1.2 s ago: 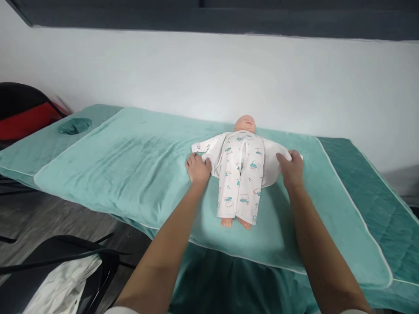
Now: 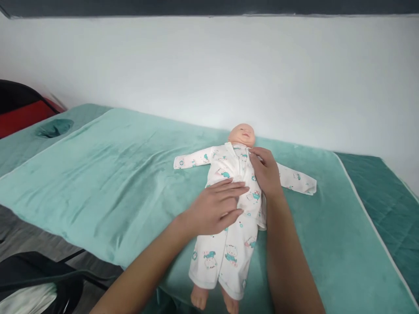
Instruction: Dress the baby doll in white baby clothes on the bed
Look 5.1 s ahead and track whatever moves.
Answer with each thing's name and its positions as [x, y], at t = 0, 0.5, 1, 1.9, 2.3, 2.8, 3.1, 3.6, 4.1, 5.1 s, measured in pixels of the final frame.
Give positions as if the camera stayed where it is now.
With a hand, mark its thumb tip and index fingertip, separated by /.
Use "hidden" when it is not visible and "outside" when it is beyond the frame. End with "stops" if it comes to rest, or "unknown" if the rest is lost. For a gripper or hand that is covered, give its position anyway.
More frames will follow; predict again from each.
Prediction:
white printed baby shirt: [236, 173] [237, 178] stops
left hand: [242, 212]/[237, 222] [232, 143]/[242, 145] [238, 146]/[243, 141] [240, 144]/[239, 139] [242, 146]/[242, 138] [238, 150]/[242, 136] [236, 149]/[242, 142] [237, 146]/[238, 148] [231, 147]/[238, 149] [232, 158]/[245, 146]
right hand: [253, 155]/[248, 152] [250, 154]/[246, 151] [248, 153]/[244, 152] [243, 148]/[243, 145] [242, 153]/[242, 148] [241, 152]/[244, 151] [244, 152]/[243, 153] [245, 151]/[242, 150] [250, 153]/[242, 152] [237, 158]/[240, 151]

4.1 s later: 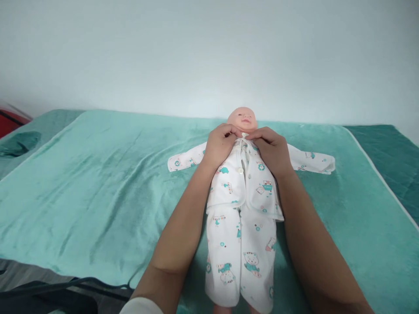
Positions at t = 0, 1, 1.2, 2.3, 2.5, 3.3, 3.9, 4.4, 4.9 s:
left hand: [233, 136]/[241, 138] [236, 150]/[250, 134] [235, 148]/[250, 135] [242, 152]/[240, 154] [240, 153]/[237, 155] [245, 154]/[246, 155] [244, 154]/[242, 155] [244, 156]/[240, 159] [245, 157]/[241, 154]
right hand: [256, 140]/[247, 141] [243, 150]/[244, 139] [246, 149]/[245, 142] [254, 158]/[256, 161] [254, 154]/[258, 160] [246, 160]/[249, 157] [247, 161]/[248, 155] [243, 163]/[246, 156] [243, 166]/[241, 159]

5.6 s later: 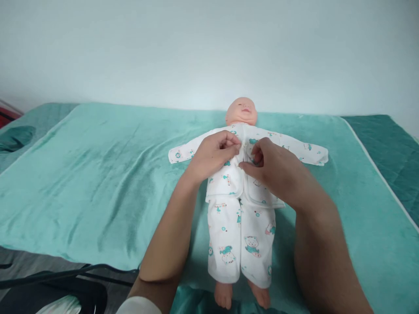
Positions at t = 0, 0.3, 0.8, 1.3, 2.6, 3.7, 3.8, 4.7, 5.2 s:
left hand: [240, 149]/[240, 148] [246, 163]/[241, 168] [240, 168]/[239, 173] [251, 167]/[245, 168] [245, 173]/[241, 166] [235, 172]/[238, 164] [235, 172]/[238, 164] [243, 155]/[248, 145] [236, 138]/[247, 122]
right hand: [246, 166]/[257, 161] [241, 176]/[252, 169] [249, 175]/[254, 182] [249, 166]/[260, 181] [248, 158]/[249, 168] [248, 155]/[249, 167] [247, 156]/[249, 167] [272, 128]/[268, 136] [249, 141]/[244, 131]

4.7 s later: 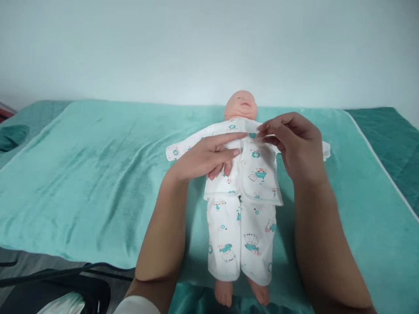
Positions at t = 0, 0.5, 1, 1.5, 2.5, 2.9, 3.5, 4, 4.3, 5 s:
left hand: [242, 151]/[247, 141] [235, 133]/[246, 116] [233, 135]/[246, 121] [231, 137]/[248, 125] [229, 136]/[242, 136] [189, 156]/[184, 138] [165, 155]/[165, 138] [189, 172]/[192, 153] [199, 217]/[202, 208] [218, 276]/[217, 275]
right hand: [272, 122]/[268, 131] [249, 136]/[244, 126] [248, 136]/[243, 126] [246, 137]/[240, 123] [258, 131]/[256, 119] [289, 148]/[292, 138] [326, 152]/[333, 147] [288, 182]/[292, 161] [280, 225]/[272, 207] [238, 276]/[234, 266]

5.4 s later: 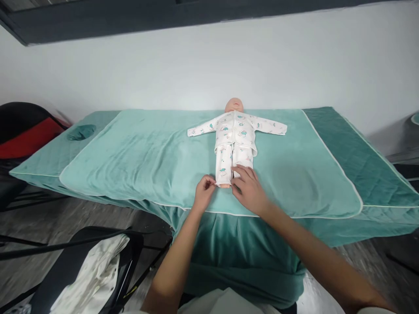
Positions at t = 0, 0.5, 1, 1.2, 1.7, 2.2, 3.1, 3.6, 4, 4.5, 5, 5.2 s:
white printed baby shirt: [235, 129] [235, 129] [235, 129] [235, 129] [235, 129] [235, 129] [235, 129] [235, 129] [234, 128] [233, 124] [230, 122] [230, 122]
left hand: [216, 184]/[215, 184] [214, 167]/[215, 165] [214, 166]/[217, 164] [214, 166]/[217, 164] [213, 167]/[216, 164] [213, 166]/[217, 164] [211, 146]/[212, 144] [214, 138]/[218, 135] [215, 129]/[218, 133] [215, 127]/[218, 130] [209, 130]/[210, 127] [210, 125]/[212, 123]
right hand: [235, 185]/[230, 186] [250, 182]/[247, 174] [249, 180]/[250, 182] [247, 182]/[242, 177] [247, 182]/[249, 185] [233, 182]/[232, 180] [251, 138]/[258, 132] [252, 138]/[252, 134] [250, 129]/[252, 130] [250, 128]/[251, 127] [238, 114]/[236, 112] [234, 115]/[232, 111]

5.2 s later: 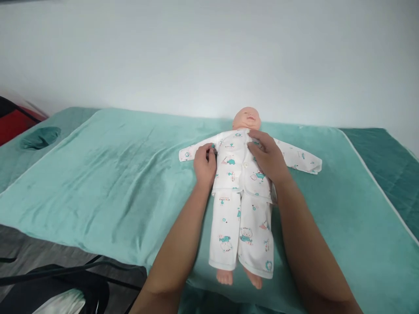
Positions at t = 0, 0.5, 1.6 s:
left hand: [211, 151]/[213, 146] [241, 157]/[247, 154] [240, 159]/[248, 153]

